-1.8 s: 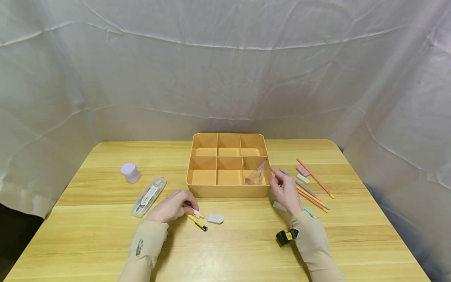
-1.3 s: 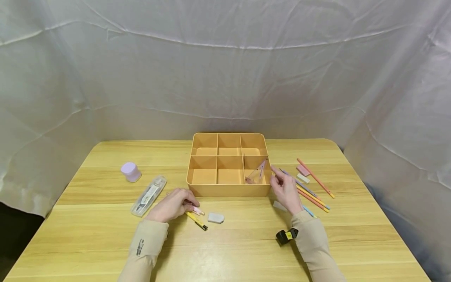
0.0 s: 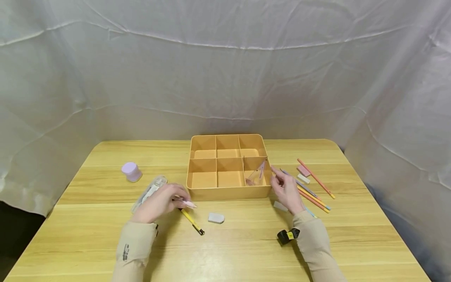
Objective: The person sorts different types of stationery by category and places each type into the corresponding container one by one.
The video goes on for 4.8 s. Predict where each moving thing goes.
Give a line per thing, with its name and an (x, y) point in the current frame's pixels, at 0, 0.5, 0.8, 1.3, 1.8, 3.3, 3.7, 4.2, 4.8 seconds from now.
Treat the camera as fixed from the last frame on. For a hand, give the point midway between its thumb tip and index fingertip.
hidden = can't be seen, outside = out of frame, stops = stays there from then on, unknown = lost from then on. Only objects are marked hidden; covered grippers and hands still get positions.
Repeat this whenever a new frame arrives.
pink pen: (183, 201) (173, 195) (168, 187) (168, 177) (181, 172) (192, 185) stops
left hand: (190, 204) (180, 198) (172, 189) (166, 175) (174, 169) (190, 181) (189, 183) (184, 179) (189, 215)

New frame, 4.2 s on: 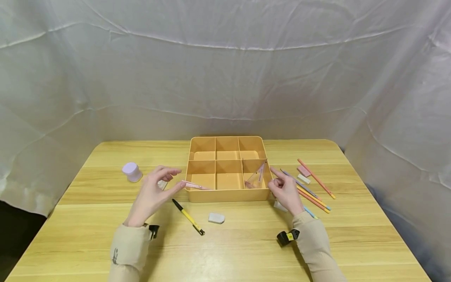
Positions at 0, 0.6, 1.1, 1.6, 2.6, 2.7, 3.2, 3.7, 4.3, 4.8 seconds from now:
yellow and black pen: (188, 216) (188, 216) (188, 216) (193, 221) (193, 221) (191, 221) (190, 220) (186, 219) (186, 215) (191, 202)
left hand: (184, 180) (190, 215) (192, 226) (193, 227) (194, 226) (194, 226) (195, 228) (195, 226) (198, 222) (194, 205)

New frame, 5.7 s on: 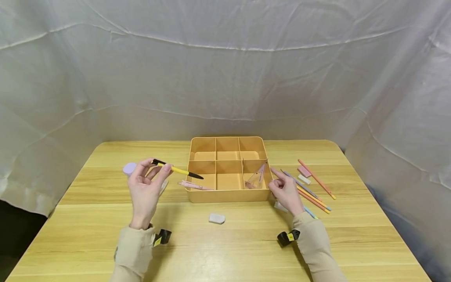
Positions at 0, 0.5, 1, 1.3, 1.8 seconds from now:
yellow and black pen: (178, 170) (181, 171) (188, 174) (193, 175) (195, 181)
left hand: (167, 165) (171, 165) (178, 169) (179, 170) (181, 174)

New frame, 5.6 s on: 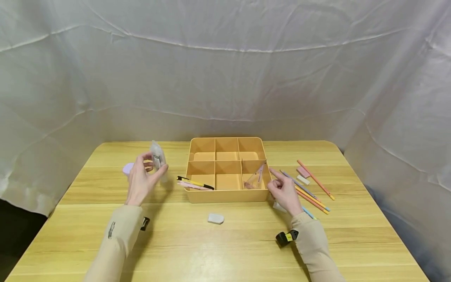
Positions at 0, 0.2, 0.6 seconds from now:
clear plastic compass case: (159, 159) (160, 154) (166, 141)
left hand: (160, 160) (162, 155) (166, 139)

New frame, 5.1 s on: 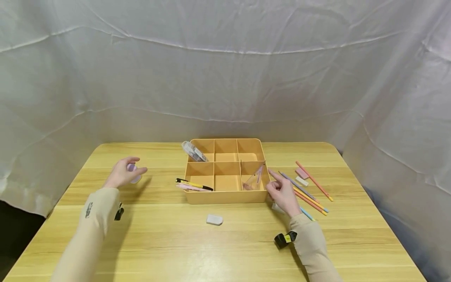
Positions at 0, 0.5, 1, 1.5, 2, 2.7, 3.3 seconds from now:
purple round pencil sharpener: (132, 172) (132, 172) (132, 170) (133, 170) (133, 170) (144, 160) hidden
left hand: (145, 163) (141, 167) (139, 168) (140, 169) (137, 166) (147, 154) unknown

